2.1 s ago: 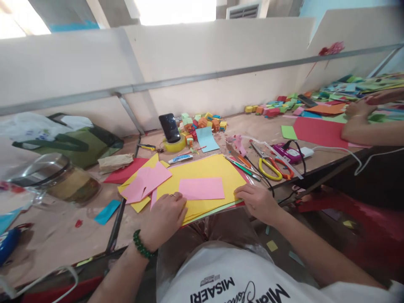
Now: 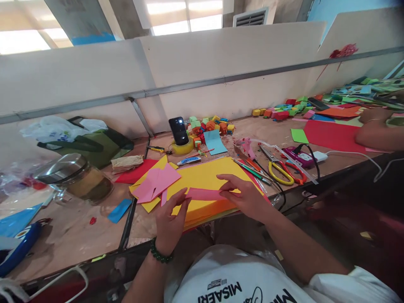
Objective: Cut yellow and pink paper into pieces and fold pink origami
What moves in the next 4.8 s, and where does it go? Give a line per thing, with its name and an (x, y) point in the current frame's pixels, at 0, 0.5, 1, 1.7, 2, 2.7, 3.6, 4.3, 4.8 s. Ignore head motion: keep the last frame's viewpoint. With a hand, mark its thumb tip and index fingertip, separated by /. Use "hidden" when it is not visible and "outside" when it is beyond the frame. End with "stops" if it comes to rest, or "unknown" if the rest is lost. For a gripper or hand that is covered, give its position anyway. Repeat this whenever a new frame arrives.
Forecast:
pink origami paper: (206, 194) (209, 194) (218, 205) (212, 200) (210, 193) (205, 192) (211, 192) (208, 202) (204, 191)
left hand: (189, 199)/(185, 190) (189, 210)/(197, 213) (187, 218)/(198, 213) (193, 216)/(204, 208) (190, 208)/(197, 210) (188, 212)/(203, 202) (189, 209)/(193, 194) (184, 214)/(194, 207) (189, 202)/(185, 211)
right hand: (222, 191)/(214, 178) (222, 184)/(219, 171) (244, 225)/(231, 195) (232, 208)/(218, 207) (228, 198)/(218, 196) (221, 200)/(214, 200) (241, 191)/(228, 183) (240, 205)/(226, 202) (226, 186)/(222, 172)

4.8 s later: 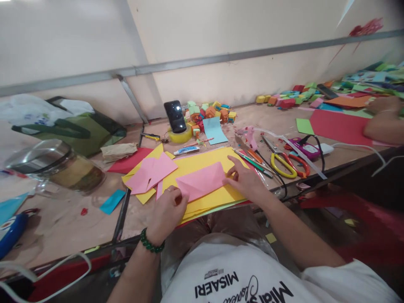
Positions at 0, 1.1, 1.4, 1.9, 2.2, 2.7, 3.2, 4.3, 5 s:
pink origami paper: (202, 183) (204, 182) (214, 198) (213, 189) (209, 184) (210, 197) (206, 184) (208, 186) (205, 180)
left hand: (186, 194)/(182, 203) (187, 196)/(188, 179) (208, 215)/(217, 209) (191, 203)/(197, 206) (189, 195)/(181, 209) (183, 207)/(196, 206) (185, 195)/(185, 189) (182, 199)/(188, 189) (202, 216)/(203, 201)
right hand: (226, 177)/(222, 163) (236, 186)/(224, 179) (229, 197)/(224, 203) (233, 196)/(223, 192) (227, 187)/(224, 174) (236, 191)/(226, 193) (230, 186)/(225, 175) (242, 188)/(231, 176) (226, 202)/(216, 202)

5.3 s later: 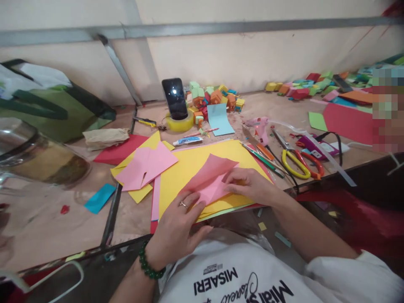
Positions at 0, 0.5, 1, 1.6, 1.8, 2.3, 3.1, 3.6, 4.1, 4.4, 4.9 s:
pink origami paper: (210, 180) (209, 179) (209, 179) (209, 180) (209, 179) (212, 175) (210, 174) (213, 173) (212, 172) (215, 171) (216, 177)
left hand: (208, 224)/(207, 206) (209, 216)/(206, 209) (211, 212)/(210, 200) (208, 210)/(209, 202) (209, 212)/(213, 202) (210, 213)/(214, 207) (213, 218)/(216, 209) (214, 208)/(211, 210) (209, 199)/(213, 200) (200, 192)/(204, 196) (214, 212)/(218, 200)
right hand: (223, 186)/(224, 190) (213, 180)/(222, 184) (213, 181)/(222, 184) (213, 180)/(222, 184) (216, 180)/(221, 182) (219, 193)/(220, 177) (227, 197)/(218, 200) (239, 192)/(223, 191) (235, 190)/(225, 182) (244, 183)/(233, 185) (240, 197)/(228, 199)

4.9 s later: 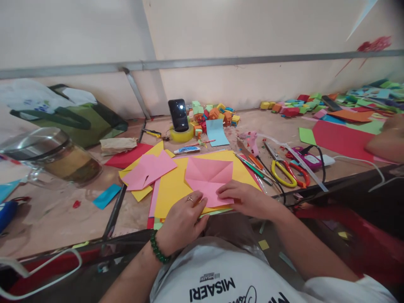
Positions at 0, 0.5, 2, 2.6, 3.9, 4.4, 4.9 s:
left hand: (205, 212)/(209, 202) (202, 214)/(208, 208) (206, 216)/(213, 208) (207, 215)/(212, 212) unknown
right hand: (229, 201)/(218, 201) (215, 185)/(221, 188) (213, 195)/(213, 178) (236, 177)/(227, 173) (237, 187)/(226, 180) (234, 184)/(227, 180) (233, 185)/(227, 184)

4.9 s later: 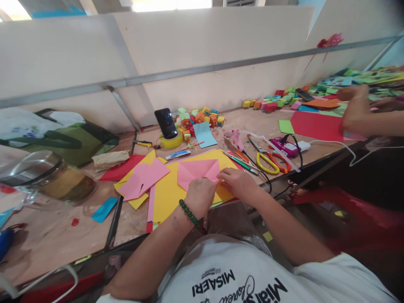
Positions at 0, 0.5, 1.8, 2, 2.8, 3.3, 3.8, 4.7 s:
pink origami paper: (199, 173) (206, 178) (200, 181) (200, 180) (200, 180) (202, 181) (202, 181) (208, 180)
left hand: (209, 188)/(211, 190) (191, 191)/(196, 193) (196, 211)/(203, 204) (196, 209)/(204, 202) (200, 210)/(206, 202) (200, 213)/(206, 206) (202, 213)/(209, 203) (192, 190)/(196, 195)
right hand: (223, 181)/(218, 181) (215, 189)/(214, 192) (204, 184)/(212, 186) (205, 185)/(212, 187) (207, 194)/(206, 178) (224, 178)/(221, 169) (220, 185)/(216, 171) (230, 180)/(218, 181)

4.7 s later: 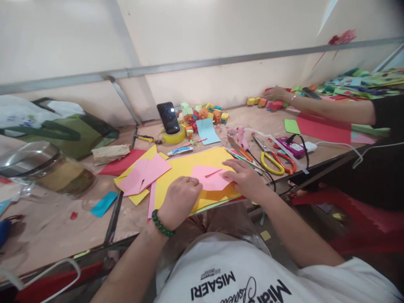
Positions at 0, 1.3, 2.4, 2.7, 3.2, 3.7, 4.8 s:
pink origami paper: (211, 178) (200, 179) (200, 179) (201, 178) stops
left hand: (194, 188)/(198, 193) (199, 208)/(204, 200) (199, 209)/(206, 201) (201, 210)/(205, 208) (204, 208)/(207, 207) (209, 208)/(211, 194) (216, 207)/(212, 189)
right hand: (234, 179)/(221, 180) (208, 183)/(212, 184) (210, 183)/(213, 184) (211, 181)/(212, 182) (220, 180)/(215, 178) (217, 177)/(218, 181) (219, 178)/(218, 181)

